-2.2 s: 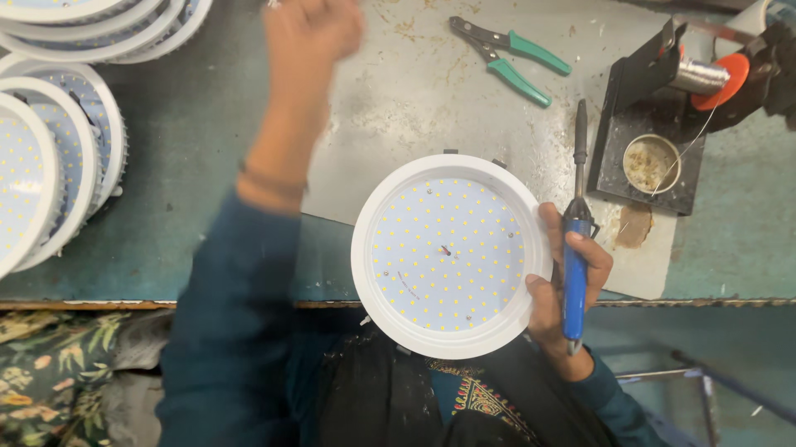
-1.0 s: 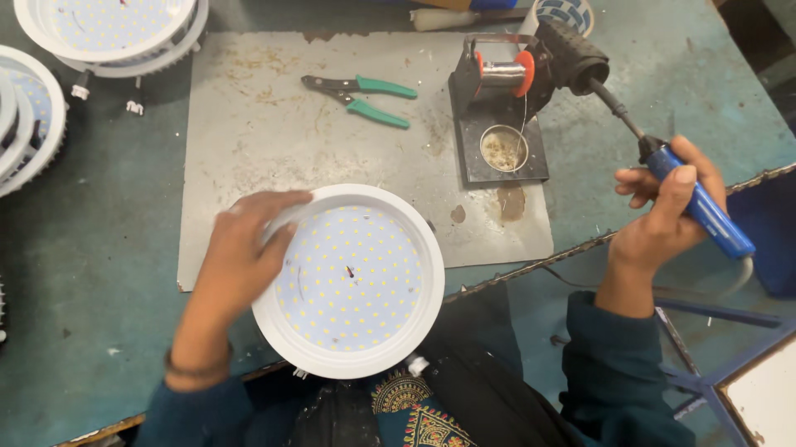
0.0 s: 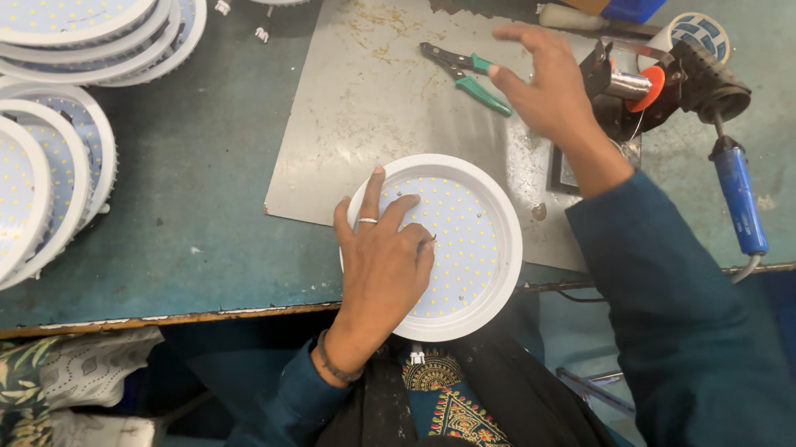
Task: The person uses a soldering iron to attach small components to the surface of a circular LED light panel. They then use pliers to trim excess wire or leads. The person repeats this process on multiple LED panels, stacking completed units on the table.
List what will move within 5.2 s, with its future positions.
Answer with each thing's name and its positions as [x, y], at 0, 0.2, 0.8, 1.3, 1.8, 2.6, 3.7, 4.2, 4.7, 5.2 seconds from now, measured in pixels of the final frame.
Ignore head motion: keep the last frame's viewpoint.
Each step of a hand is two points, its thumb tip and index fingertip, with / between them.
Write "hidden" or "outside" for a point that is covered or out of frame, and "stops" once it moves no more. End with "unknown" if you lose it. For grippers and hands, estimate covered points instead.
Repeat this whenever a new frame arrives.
round white LED light panel: [430, 247] [431, 251] [431, 247] [437, 236] [439, 234] [444, 233] [448, 232] [448, 232] [451, 233] [454, 233]
green-handled cutting pliers: [464, 71] [470, 76] [511, 72] [566, 200] [565, 250] [527, 239] [539, 243] [543, 244] [544, 254] [550, 248]
left hand: [427, 244]/[422, 247] [425, 243]/[418, 245] [423, 248]/[427, 243] [426, 248]/[429, 236] [432, 249]/[431, 229] [437, 249]/[432, 233] [442, 249]/[437, 229] [444, 248]/[441, 229] [446, 250]/[445, 234] [447, 252]/[448, 233]
right hand: [493, 74]/[501, 34] [469, 83]/[486, 25] [513, 57]/[505, 52] [572, 215]/[535, 184] [595, 286]/[522, 243] [527, 270]/[505, 230] [553, 269]/[526, 228] [557, 269]/[529, 256] [555, 283]/[532, 267] [540, 280]/[540, 260]

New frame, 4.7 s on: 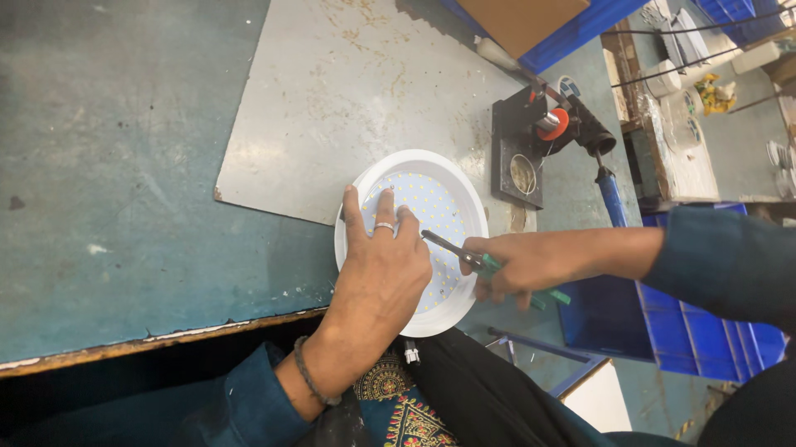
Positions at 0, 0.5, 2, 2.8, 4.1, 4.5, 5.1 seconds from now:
round white LED light panel: [412, 242] [417, 239] [422, 238] [424, 236] [438, 216] [442, 227] [556, 233]
green-handled cutting pliers: [483, 263] [487, 258] [482, 259] [483, 265] [537, 215] [511, 273] [539, 294]
left hand: [408, 259]/[402, 242] [408, 261]/[404, 242] [407, 262]/[406, 242] [410, 263]/[406, 244] [405, 265]/[416, 232] [408, 284]/[420, 246] [512, 326]/[503, 342]
right hand: [496, 288]/[466, 275] [485, 285]/[471, 268] [501, 281]/[478, 246] [498, 297]/[464, 262] [543, 241]/[502, 210] [506, 298]/[491, 288] [534, 325]/[515, 278]

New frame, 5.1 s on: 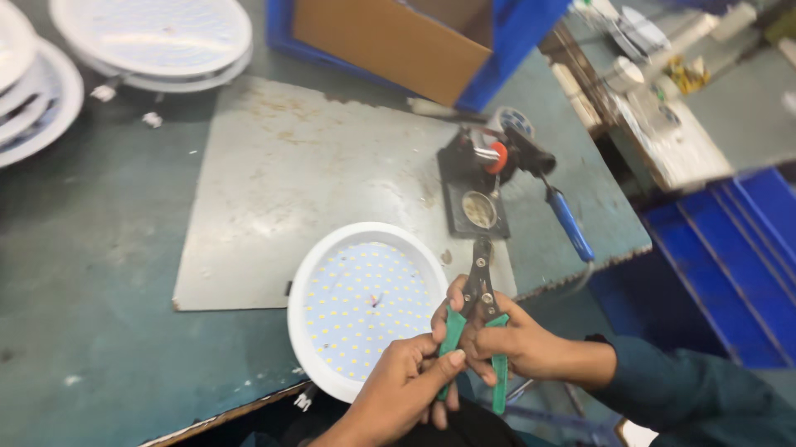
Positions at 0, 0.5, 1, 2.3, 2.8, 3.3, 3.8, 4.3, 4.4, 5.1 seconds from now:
round white LED light panel: [371, 310] [371, 310] [291, 306] [296, 307] [304, 303] [315, 298] [321, 299] [325, 309] [324, 306] [343, 303]
green-handled cutting pliers: [479, 317] [477, 319] [433, 309] [403, 299] [404, 299] [412, 295] [421, 193] [432, 228] [436, 254] [441, 279]
left hand: [459, 358]/[462, 374] [452, 355]/[454, 372] [355, 339]/[335, 302] [356, 342]/[336, 299] [354, 342]/[336, 297] [356, 344]/[335, 291] [360, 347]/[333, 293] [362, 343]/[338, 293] [362, 340]/[338, 293] [412, 342]/[388, 342]
right hand: [480, 350]/[453, 308] [485, 361]/[448, 303] [447, 324]/[409, 318] [411, 318]/[395, 306] [414, 316]/[396, 300] [429, 332]/[394, 302] [425, 231]/[397, 190] [429, 247]/[404, 231] [445, 274]/[411, 258] [443, 308]/[411, 283]

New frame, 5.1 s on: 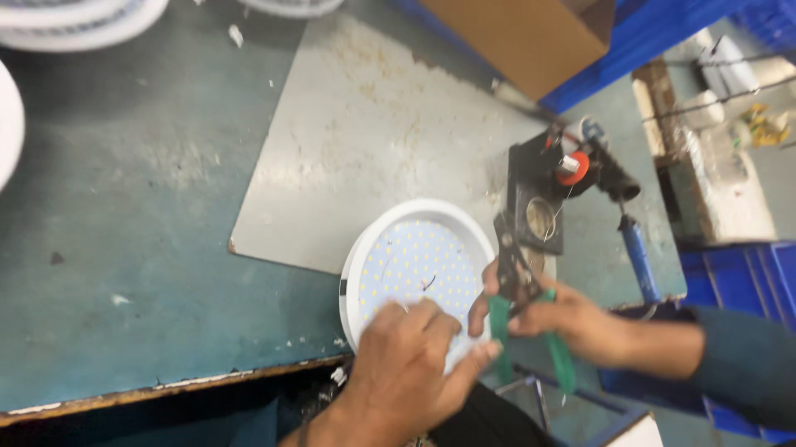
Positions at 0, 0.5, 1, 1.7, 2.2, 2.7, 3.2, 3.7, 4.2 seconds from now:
round white LED light panel: [422, 292] [422, 292] [422, 292] [400, 293] stops
green-handled cutting pliers: [522, 298] [516, 329] [521, 323] [488, 283] [477, 286] [473, 286] [475, 286] [476, 287] [473, 292]
left hand: [480, 354]/[451, 344] [480, 368]/[481, 377] [488, 362]/[493, 369] [422, 331]/[404, 281] stops
right hand: [517, 328]/[487, 292] [523, 370]/[486, 311] [532, 369]/[490, 308] [497, 303]/[463, 299] [484, 308]/[472, 299] [491, 305]/[458, 282] [493, 305]/[461, 279] [495, 303]/[460, 277] [486, 309]/[461, 289]

